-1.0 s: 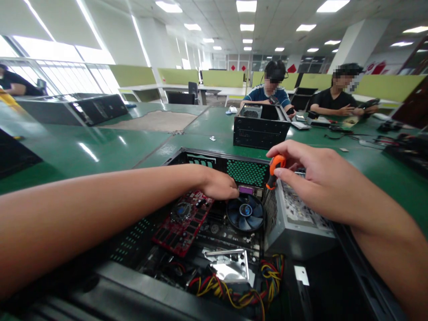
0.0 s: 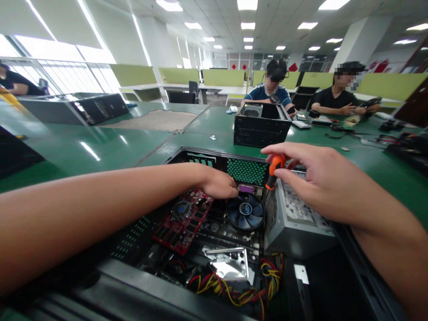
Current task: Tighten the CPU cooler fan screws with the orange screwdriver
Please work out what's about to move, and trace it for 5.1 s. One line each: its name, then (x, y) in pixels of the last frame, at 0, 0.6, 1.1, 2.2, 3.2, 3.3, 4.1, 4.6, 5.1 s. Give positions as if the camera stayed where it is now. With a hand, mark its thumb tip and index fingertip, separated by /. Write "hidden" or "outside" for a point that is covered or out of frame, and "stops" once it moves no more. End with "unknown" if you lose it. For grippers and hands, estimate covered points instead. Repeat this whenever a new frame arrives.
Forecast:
orange and black screwdriver: (273, 176) (274, 183) (271, 176) (262, 188) (258, 188) (259, 189) (266, 192) stops
left hand: (237, 196)/(229, 202) (241, 204)/(231, 203) (236, 197)/(228, 204) (245, 217)/(228, 207) (234, 195)/(228, 204) (236, 195)/(228, 204) (243, 206)/(230, 205) (235, 198)/(228, 203) (235, 207)/(228, 205)
right hand: (277, 168)/(260, 153) (266, 179)/(270, 178) (279, 171)/(262, 156) (271, 180)/(258, 171) (276, 182)/(258, 170) (275, 182)/(258, 170) (277, 187)/(263, 166) (278, 184)/(263, 165) (275, 188)/(263, 167)

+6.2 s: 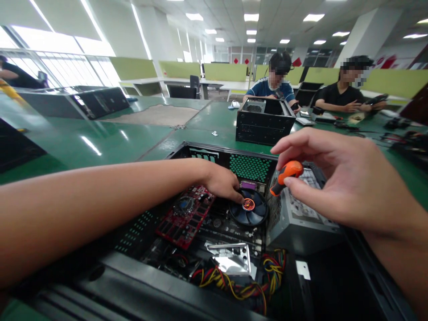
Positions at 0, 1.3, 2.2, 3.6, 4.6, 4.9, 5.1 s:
orange and black screwdriver: (279, 185) (274, 204) (275, 200) (268, 198) (269, 195) (271, 202) (268, 202)
left hand: (245, 205)/(231, 201) (238, 196)/(231, 202) (238, 197)/(233, 201) (239, 195)/(237, 200) (245, 202)/(232, 201) stops
right hand: (287, 183)/(273, 163) (286, 200)/(268, 180) (284, 195)/(267, 177) (280, 191)/(252, 177) (277, 188)/(258, 179) (265, 202)/(278, 194) (272, 194)/(259, 187)

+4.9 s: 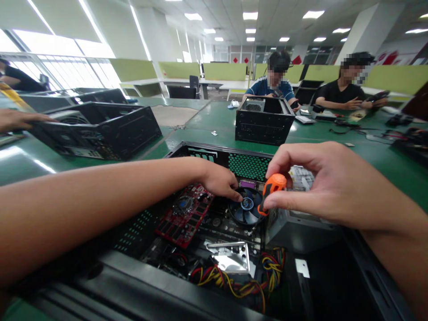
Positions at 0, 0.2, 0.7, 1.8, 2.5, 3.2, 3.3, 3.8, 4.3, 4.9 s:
orange and black screwdriver: (267, 201) (264, 200) (279, 158) (274, 170) (274, 172) (275, 172) (275, 173) (272, 171) stops
left hand: (242, 201)/(230, 199) (242, 202)/(232, 200) (239, 199)/(229, 199) (232, 195)/(228, 197) stops
right hand: (261, 200)/(274, 192) (268, 192)/(255, 186) (288, 151)/(278, 136) (281, 162)/(268, 155) (281, 164)/(268, 158) (280, 161)/(273, 154) (275, 164)/(273, 159) (279, 163)/(266, 154) (281, 161)/(263, 149) (278, 163)/(262, 153)

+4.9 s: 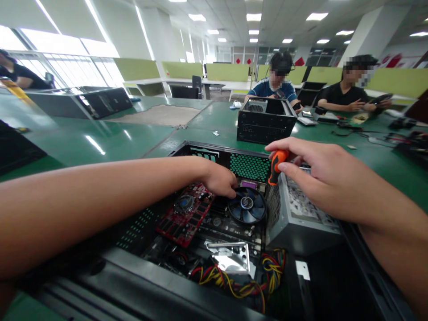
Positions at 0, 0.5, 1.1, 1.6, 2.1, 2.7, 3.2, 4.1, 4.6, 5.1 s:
orange and black screwdriver: (275, 172) (268, 193) (266, 192) (267, 193) (267, 198) (266, 199) (265, 196) (265, 194) stops
left hand: (234, 197)/(229, 198) (235, 197)/(228, 200) (235, 198)/(227, 200) (235, 198)/(228, 200) (235, 198)/(228, 201) (235, 198)/(228, 200) (235, 207)/(227, 204) (247, 200)/(232, 203) (245, 198)/(231, 202) (255, 199)/(233, 204)
right hand: (281, 164)/(265, 154) (275, 179)/(258, 171) (274, 181)/(255, 173) (276, 179)/(256, 173) (265, 192)/(264, 190) (266, 192)/(270, 188) (270, 188)/(258, 182) (269, 186)/(260, 179) (269, 187)/(259, 180) (272, 185)/(258, 178)

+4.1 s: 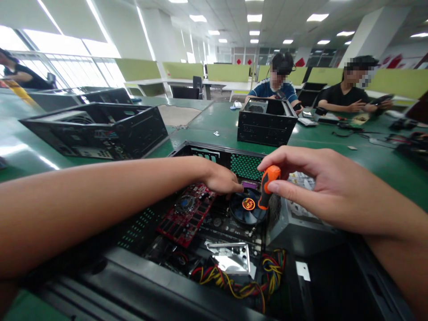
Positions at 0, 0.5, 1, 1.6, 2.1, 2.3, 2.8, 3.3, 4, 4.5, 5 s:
orange and black screwdriver: (266, 194) (267, 193) (267, 192) (283, 165) (277, 174) stops
left hand: (247, 200)/(232, 203) (245, 199)/(231, 202) (256, 199)/(234, 204) (250, 195)/(232, 202) (245, 199)/(231, 202) (245, 199)/(231, 202) (246, 199)/(231, 200) (245, 199)/(231, 199) (244, 198)/(230, 200) (246, 200)/(230, 200) (245, 206)/(231, 201)
right hand: (270, 186)/(261, 179) (270, 187)/(260, 180) (273, 185)/(258, 178) (291, 154)/(277, 141) (283, 163)/(269, 155) (284, 163)/(268, 155) (286, 162)/(271, 155) (286, 162)/(272, 154) (286, 161)/(270, 152) (280, 165)/(270, 160) (281, 167)/(269, 161)

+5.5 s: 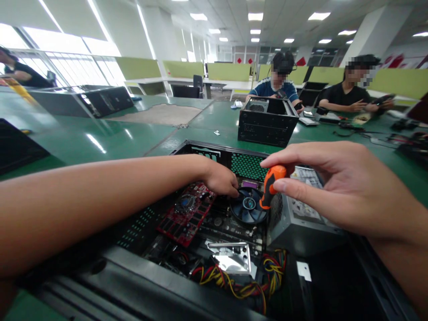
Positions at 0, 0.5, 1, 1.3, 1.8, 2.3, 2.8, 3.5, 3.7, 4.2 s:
orange and black screwdriver: (269, 194) (268, 195) (269, 200) (270, 200) (270, 191) (270, 190) (270, 190) (271, 191) (271, 189) (284, 163)
left hand: (239, 197)/(231, 202) (239, 197)/(232, 202) (239, 197)/(229, 202) (240, 197)/(229, 201) (241, 209)/(232, 201) (245, 210)/(234, 202) (238, 200)/(233, 200) (249, 207)/(234, 201) stops
right hand: (275, 183)/(260, 176) (274, 185)/(259, 177) (267, 189)/(275, 190) (269, 188)/(276, 189) (278, 179)/(257, 171) (276, 179)/(259, 171) (278, 178)/(260, 170) (278, 180)/(256, 170) (277, 178)/(262, 168) (296, 156)/(277, 146)

